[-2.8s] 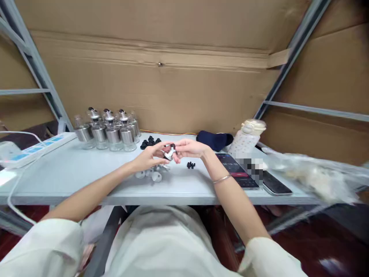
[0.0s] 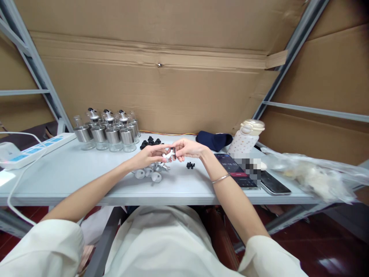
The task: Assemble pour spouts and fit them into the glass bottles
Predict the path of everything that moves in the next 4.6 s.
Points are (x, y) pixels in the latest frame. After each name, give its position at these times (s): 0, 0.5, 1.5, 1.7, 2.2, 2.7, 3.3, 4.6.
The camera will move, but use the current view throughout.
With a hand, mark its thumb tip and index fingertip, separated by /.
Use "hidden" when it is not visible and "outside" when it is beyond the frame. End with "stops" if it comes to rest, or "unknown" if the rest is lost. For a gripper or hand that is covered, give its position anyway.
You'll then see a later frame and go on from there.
silver pour spout with black cap and stopper: (170, 154) (170, 154) (164, 145) (164, 145) (168, 139) (172, 135) (174, 133) (176, 131)
glass bottle with steel sleeve: (83, 135) (83, 135) (83, 135) (83, 135) (83, 135) (94, 126) (108, 116) (119, 134)
left hand: (166, 161)/(174, 148) (166, 161)/(174, 150) (166, 152)/(165, 139) (165, 151)/(166, 140) (157, 141)/(160, 131) unknown
right hand: (176, 157)/(168, 153) (176, 159)/(168, 153) (169, 142)/(166, 145) (167, 143)/(165, 145) (169, 137)/(169, 136) (173, 132)/(173, 133) (175, 129)/(175, 131) (177, 128)/(177, 129)

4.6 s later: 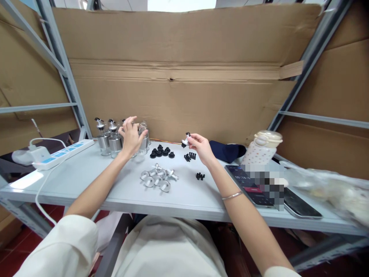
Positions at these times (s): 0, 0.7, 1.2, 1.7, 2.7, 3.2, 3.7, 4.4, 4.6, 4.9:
silver pour spout with black cap and stopper: (186, 141) (196, 143) (196, 150) (195, 156) (192, 157) (193, 161) (200, 153) (142, 128) stops
glass bottle with steel sleeve: (133, 142) (188, 175) (188, 186) (189, 181) (188, 184) (187, 185) (192, 172) (143, 145) stops
left hand: (148, 129)/(143, 128) (194, 162)/(191, 160) (195, 173)/(193, 166) (200, 186)/(189, 155) (200, 191)/(190, 156) (199, 192)/(189, 159) (203, 185)/(196, 151) (147, 141)/(138, 126) (145, 140)/(136, 127) (131, 135)/(123, 125)
right hand: (187, 138)/(187, 138) (202, 138)/(200, 137) (203, 147)/(201, 142) (200, 157)/(201, 147) (187, 173)/(191, 158) (188, 171)/(191, 164) (194, 167)/(195, 156) (157, 142)/(154, 139) (149, 153)/(145, 148) (142, 157)/(140, 150)

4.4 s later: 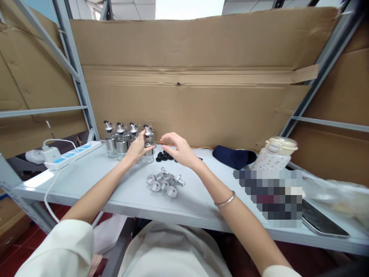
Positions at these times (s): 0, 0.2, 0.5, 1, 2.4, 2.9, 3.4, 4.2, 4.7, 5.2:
silver spout body: hidden hidden hidden hidden (178, 179) (178, 179) (180, 178) (193, 173) (190, 178) (189, 179)
left hand: (152, 144)/(144, 129) (150, 144)/(142, 130) (137, 138)/(130, 128) (134, 140)/(125, 132) (152, 140)/(151, 132) (177, 182)/(185, 174) (178, 181)/(183, 175) (193, 171)/(194, 174) (192, 174)/(189, 177) (193, 175)/(189, 176)
right hand: (164, 146)/(160, 143) (155, 156)/(151, 151) (147, 160)/(146, 153) (146, 162)/(144, 156) (191, 152)/(188, 150) (208, 180)/(210, 176) (207, 180)/(209, 176) (199, 173)/(198, 170) (194, 175)/(195, 175) (193, 176)/(195, 176)

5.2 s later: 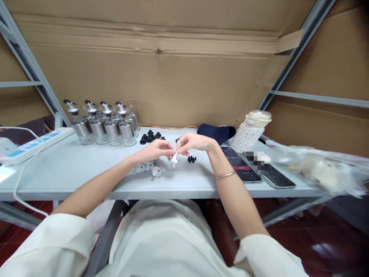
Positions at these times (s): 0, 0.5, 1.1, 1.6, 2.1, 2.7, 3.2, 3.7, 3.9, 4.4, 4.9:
small black spout cap: hidden hidden (193, 158) (193, 158) (185, 146) (178, 150) (178, 151) (177, 147) stops
right hand: (178, 155)/(180, 154) (187, 157)/(186, 153) (197, 161)/(197, 157) (196, 160)/(194, 157) (187, 149)/(187, 144) (181, 153)/(179, 149) (180, 153)/(178, 150) (179, 149)/(176, 147) stops

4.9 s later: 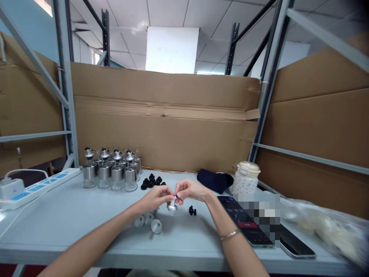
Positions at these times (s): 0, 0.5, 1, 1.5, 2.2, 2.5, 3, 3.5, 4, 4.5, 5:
silver spout body: (172, 204) (172, 197) (172, 192) (172, 192) (172, 191) (175, 180) (172, 180) (172, 182) (172, 183) stops
black ribbed stopper: hidden hidden hidden (146, 184) (149, 184) (161, 178) (163, 179) (164, 181) (166, 183) stops
left hand: (177, 198)/(172, 200) (175, 190)/(170, 194) (163, 180)/(160, 186) (144, 185)/(148, 183) (149, 185)/(149, 185) (160, 180)/(156, 178) (162, 182)/(158, 179) (163, 182)/(159, 181) (164, 184)/(161, 183) (164, 185)/(165, 182) (165, 186)/(165, 183)
right hand: (178, 197)/(176, 196) (180, 168)/(179, 183) (172, 187)/(178, 190) (172, 189)/(179, 188) (172, 187)/(173, 186) (177, 182)/(180, 179) (176, 181)/(177, 179) (174, 186)/(177, 181) (173, 186)/(174, 183) (173, 189)/(176, 186) (172, 189)/(177, 186)

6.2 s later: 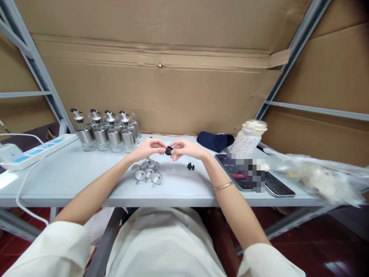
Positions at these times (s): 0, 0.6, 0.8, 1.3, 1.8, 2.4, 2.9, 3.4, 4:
silver spout body: (172, 151) hidden hidden hidden hidden hidden (168, 143) (167, 144) (167, 147)
left hand: (166, 152)/(165, 150) (169, 152)/(168, 146) (168, 153)/(170, 144) (168, 157)/(173, 151) (167, 159)/(168, 153) (169, 154)/(171, 147) (168, 152)/(166, 140) (164, 139)/(164, 138) (167, 145)/(165, 147)
right hand: (169, 156)/(167, 151) (172, 155)/(166, 150) (170, 154)/(166, 150) (172, 157)/(166, 153) (171, 159)/(167, 153) (166, 152)/(169, 148) (169, 153)/(173, 143) (171, 150)/(176, 142) (170, 151)/(169, 146)

